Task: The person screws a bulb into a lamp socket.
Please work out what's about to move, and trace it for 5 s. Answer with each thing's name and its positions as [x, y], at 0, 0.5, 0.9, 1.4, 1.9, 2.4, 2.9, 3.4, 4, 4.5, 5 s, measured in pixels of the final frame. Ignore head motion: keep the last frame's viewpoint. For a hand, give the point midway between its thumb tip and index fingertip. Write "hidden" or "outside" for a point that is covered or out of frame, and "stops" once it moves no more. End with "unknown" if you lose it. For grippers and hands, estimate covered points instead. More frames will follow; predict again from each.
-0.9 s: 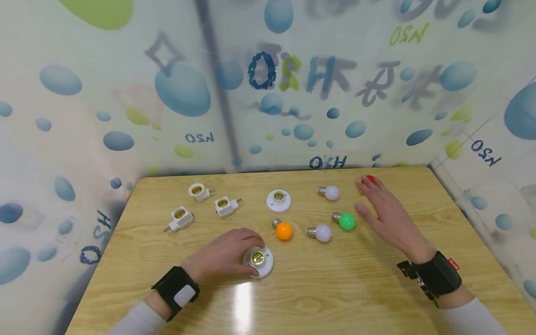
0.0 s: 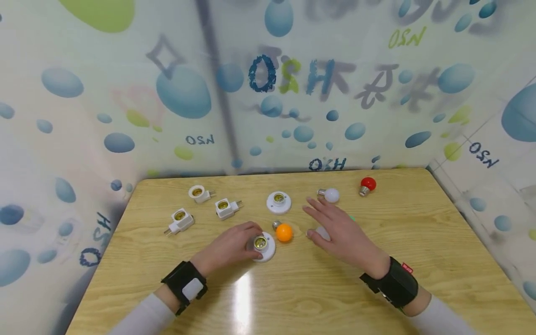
white round lamp socket: [261, 247] [261, 247] [261, 247] [263, 246] [272, 246] [282, 247] stops
orange light bulb: [284, 232] [283, 231] [282, 232] [291, 229] [299, 224] [297, 230] [286, 237] [282, 240] stops
left hand: [259, 247] [256, 245] [257, 244] [258, 244] [268, 244] [277, 246] stops
right hand: [302, 221] [273, 231] [274, 232] [283, 229] [292, 226] [291, 232] [279, 239] [273, 243] stops

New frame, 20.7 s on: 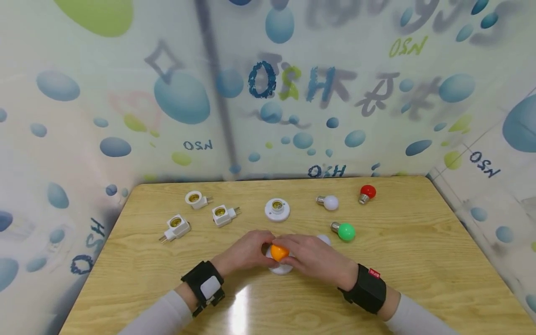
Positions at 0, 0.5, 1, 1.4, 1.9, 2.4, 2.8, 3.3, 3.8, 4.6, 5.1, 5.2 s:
white round lamp socket: [281, 260] [280, 259] [280, 260] [281, 259] [281, 259] [281, 260] [281, 260] [281, 259] [281, 260] [283, 256] [294, 243] [300, 238]
orange light bulb: [280, 251] [280, 251] [281, 251] [280, 251] [280, 251] [280, 251] [281, 252] [280, 251] [280, 251] [285, 248] [299, 233] [305, 229]
left hand: [275, 257] [275, 257] [275, 257] [275, 258] [275, 257] [275, 257] [275, 257] [275, 258] [276, 256] [273, 248] [258, 235] [256, 233]
right hand: [272, 253] [271, 254] [271, 255] [274, 255] [273, 253] [272, 255] [274, 257] [272, 255] [272, 256] [277, 251] [293, 236] [298, 233]

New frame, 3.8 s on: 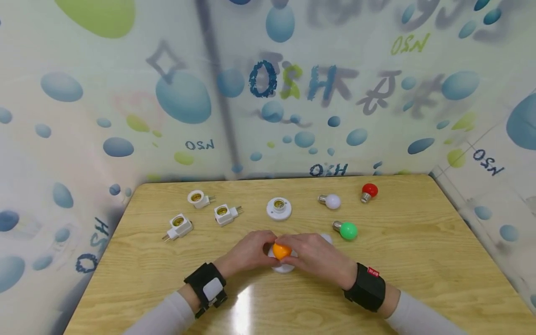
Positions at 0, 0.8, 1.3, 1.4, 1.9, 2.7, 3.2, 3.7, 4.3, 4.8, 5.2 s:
white round lamp socket: [283, 259] [284, 255] [296, 241] [301, 236] [333, 218] [379, 209] [383, 210] stops
orange light bulb: [281, 250] [286, 246] [301, 232] [306, 228] [341, 208] [387, 199] [391, 200] stops
left hand: [277, 255] [275, 247] [260, 234] [258, 232] [250, 230] [247, 230] [246, 230] [247, 230] [249, 227] [260, 214] [271, 205]
right hand: [274, 255] [279, 249] [294, 235] [300, 231] [335, 211] [381, 200] [385, 201] [385, 201] [381, 195] [372, 197] [367, 202]

